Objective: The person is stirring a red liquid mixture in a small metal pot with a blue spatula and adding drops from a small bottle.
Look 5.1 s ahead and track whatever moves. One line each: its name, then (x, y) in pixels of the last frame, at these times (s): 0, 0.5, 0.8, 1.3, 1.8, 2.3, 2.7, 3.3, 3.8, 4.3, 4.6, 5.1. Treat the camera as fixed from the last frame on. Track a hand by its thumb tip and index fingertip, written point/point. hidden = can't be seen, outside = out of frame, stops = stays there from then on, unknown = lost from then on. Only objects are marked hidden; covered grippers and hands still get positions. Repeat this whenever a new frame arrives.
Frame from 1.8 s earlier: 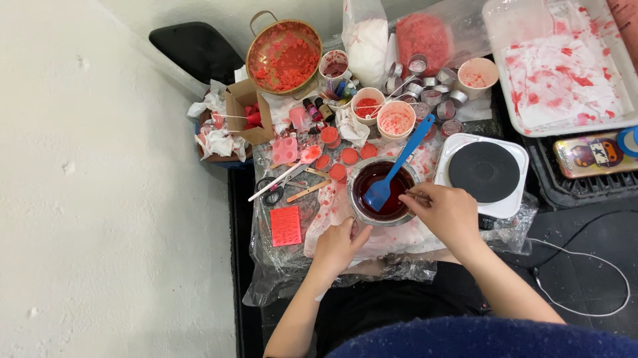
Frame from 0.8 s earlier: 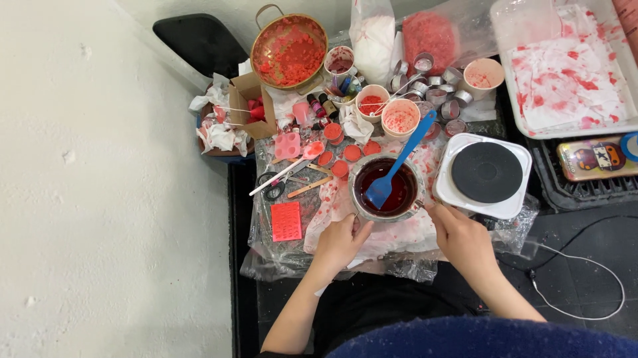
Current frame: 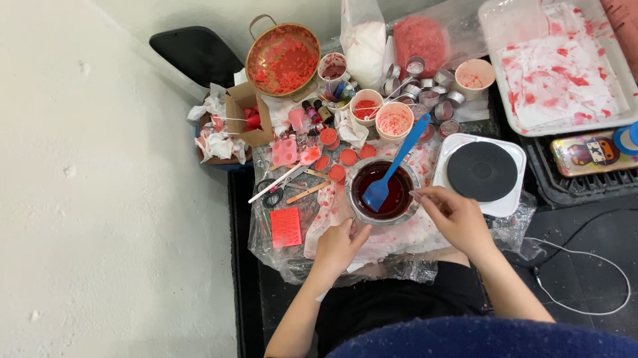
stained wooden craft stick: (415, 194) (397, 186) (403, 182) (403, 184) (403, 187) (403, 190) (398, 185) (407, 189) (388, 208) (388, 191) (392, 190) (404, 186)
left hand: (370, 229)/(354, 235) (371, 230)/(354, 236) (370, 230)/(353, 238) (369, 229)/(353, 234) (370, 229)/(354, 234) (370, 230)/(354, 234) (370, 227)/(353, 233) (372, 226)/(355, 229) (375, 224)/(356, 229) (374, 229)/(355, 235) (373, 234)/(353, 239) (370, 235)/(352, 221)
right hand: (423, 202)/(420, 194) (398, 191)/(401, 186) (405, 184)/(409, 178) (416, 194)/(420, 198) (399, 217)/(399, 214) (389, 197)/(407, 191) (399, 192)/(395, 181) (426, 195)/(413, 188) (402, 212)/(398, 208) (393, 193)/(397, 189) (390, 196)/(401, 188) (401, 194)/(412, 188)

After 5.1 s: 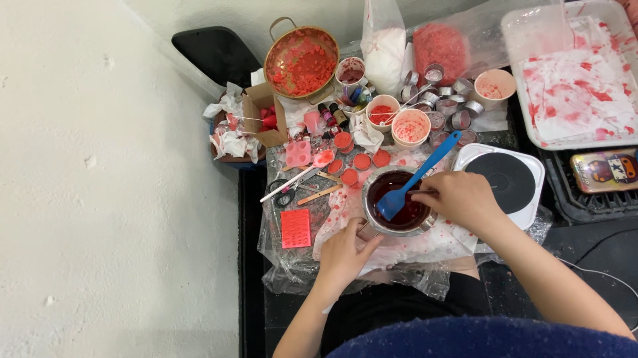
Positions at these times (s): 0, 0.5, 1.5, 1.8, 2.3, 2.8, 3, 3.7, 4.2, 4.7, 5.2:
blue spatula: (419, 175) (419, 175) (417, 198) (440, 200) (428, 205) (431, 190) (436, 206) (432, 220) (452, 207) (428, 172) (433, 176)
small bottle with tan label: (339, 116) (339, 116) (339, 116) (339, 116) (339, 116) (339, 116) (339, 116) (339, 116) (339, 116) (339, 116) (352, 137)
black bottle cap: (334, 107) (334, 107) (334, 107) (334, 107) (334, 107) (334, 107) (334, 107) (334, 107) (334, 107) (334, 107) (354, 130)
stained wooden craft stick: (419, 192) hidden hidden (316, 208) stops
left hand: (382, 239)/(365, 224) (380, 218)/(381, 201) (333, 223)/(324, 207) (375, 254)/(367, 222) (374, 244)/(366, 220) (371, 239)/(364, 220) (373, 238)/(365, 219) (374, 238)/(365, 219) (374, 241)/(364, 220) (343, 125)/(334, 115) (349, 124)/(330, 114)
right hand: (415, 200)/(427, 194) (394, 215)/(389, 190) (427, 194)/(427, 193) (454, 189)/(447, 195) (442, 209)/(437, 194) (436, 194)/(437, 183) (443, 204)/(448, 193) (450, 234)/(447, 223) (466, 211)/(461, 205) (446, 170)/(473, 130) (420, 187)/(424, 178)

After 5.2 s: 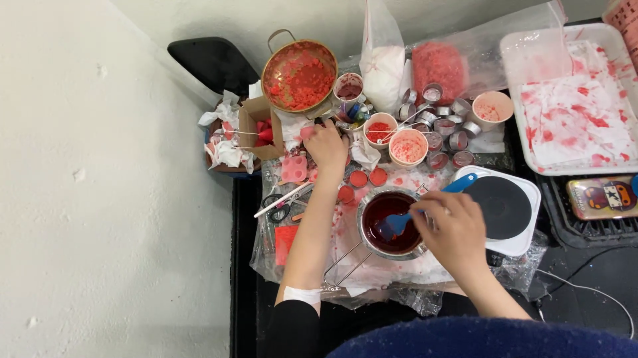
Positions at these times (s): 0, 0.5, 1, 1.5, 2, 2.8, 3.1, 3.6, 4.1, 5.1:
small bottle with tan label: (350, 157) (364, 181) (380, 208) (376, 232) (393, 213) (387, 216) (391, 228) (383, 218) (373, 223) (366, 219)
black bottle cap: (351, 150) (372, 177) (397, 207) (388, 226) (409, 208) (403, 210) (404, 221) (397, 220) (389, 220) (396, 212)
left hand: (346, 138)/(327, 127) (334, 130)/(322, 132) (376, 213)/(374, 199) (371, 222)/(385, 227) (399, 243)/(389, 225) (393, 229)/(384, 203) (400, 237)/(387, 214) (380, 200)/(391, 216) (370, 203)/(386, 220) (359, 201)/(370, 227)
right hand: (417, 211)/(421, 202) (411, 215)/(412, 212) (407, 204)/(407, 198) (392, 219)/(396, 215) (414, 196)/(419, 199) (410, 196)/(409, 200) (394, 198)/(405, 215) (392, 200)/(404, 199) (398, 228)/(396, 218) (407, 221)/(405, 216)

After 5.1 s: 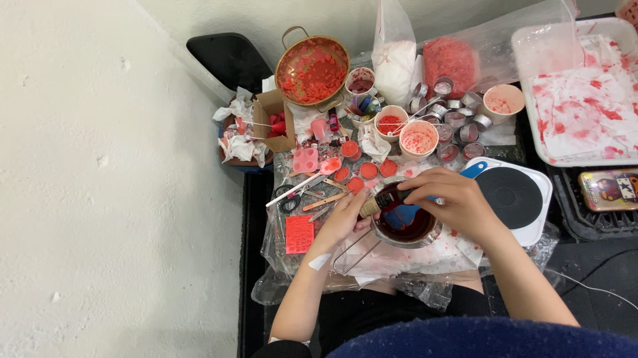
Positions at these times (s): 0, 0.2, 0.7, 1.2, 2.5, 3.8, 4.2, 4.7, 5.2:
black bottle cap: (401, 193) (414, 188) (412, 187) (404, 190) (406, 190) (405, 188) (405, 189) (402, 192) (400, 196)
left hand: (365, 190)/(376, 215) (370, 197)/(378, 209) (377, 204)/(371, 192) (382, 207)/(374, 191) stops
right hand: (411, 206)/(409, 199) (418, 200)/(414, 184) (414, 196)/(413, 178) (408, 199)/(406, 181) (407, 200)/(413, 187) (408, 199)/(415, 186) (409, 199)/(416, 186) (404, 203)/(408, 189) (400, 205)/(404, 190)

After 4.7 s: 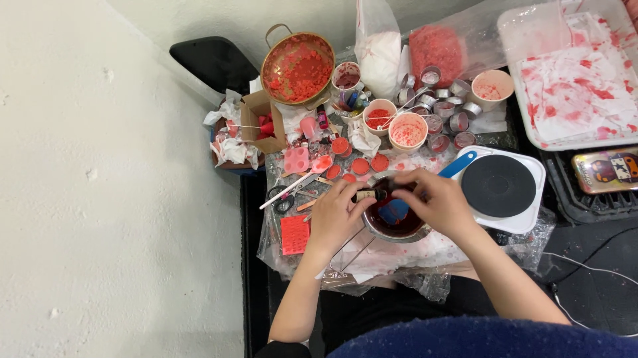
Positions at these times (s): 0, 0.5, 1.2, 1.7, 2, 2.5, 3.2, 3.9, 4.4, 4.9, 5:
small bottle with tan label: (367, 195) (368, 195) (363, 189) (364, 193) (369, 196) (376, 204) (378, 202) (376, 207) (385, 200) stops
black bottle cap: (395, 185) (393, 189) (400, 185) (393, 184) (384, 190) (392, 200) (392, 199) (390, 204) (395, 198) stops
left hand: (376, 202)/(365, 188) (376, 202)/(367, 187) (354, 187)/(361, 186) (352, 186)/(366, 198) (362, 189)/(374, 197) (372, 191)/(376, 205) (373, 193)/(375, 196) (373, 188)/(381, 209) (380, 187)/(376, 203) (372, 184)/(374, 200) (374, 190)/(378, 197)
right hand: (397, 196)/(401, 181) (394, 198)/(397, 183) (404, 195)/(404, 180) (398, 197)/(396, 176) (396, 198)/(391, 183) (394, 191)/(396, 193) (398, 198)/(403, 194) (394, 210)/(398, 195) (400, 182)/(404, 190) (396, 188)/(399, 189) (397, 183)/(397, 190)

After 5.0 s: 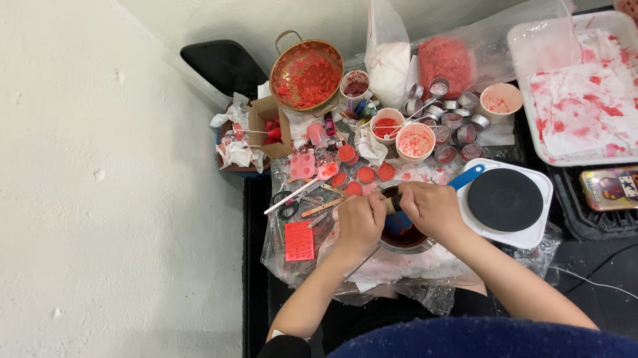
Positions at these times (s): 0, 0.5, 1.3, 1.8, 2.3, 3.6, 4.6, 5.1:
blue spatula: (439, 193) (439, 193) (439, 193) (436, 198) (445, 213) (439, 215) (419, 188) (391, 196)
small bottle with tan label: (388, 206) (378, 194) (331, 109) (343, 126) stops
black bottle cap: (397, 203) (388, 192) hidden hidden (341, 124) stops
left hand: (380, 196)/(384, 203) (371, 189)/(374, 188) (366, 222)/(359, 222) (365, 254)/(363, 241) (369, 245)/(361, 229) (361, 229)/(337, 218) (362, 239)/(353, 218) (362, 240)/(354, 220)
right hand: (403, 190)/(402, 196) (391, 185)/(400, 195) (348, 131)/(345, 121) (460, 179)/(483, 149) (463, 212)/(456, 206) (454, 195)/(448, 209) (413, 191)/(421, 180) (387, 200)/(393, 199)

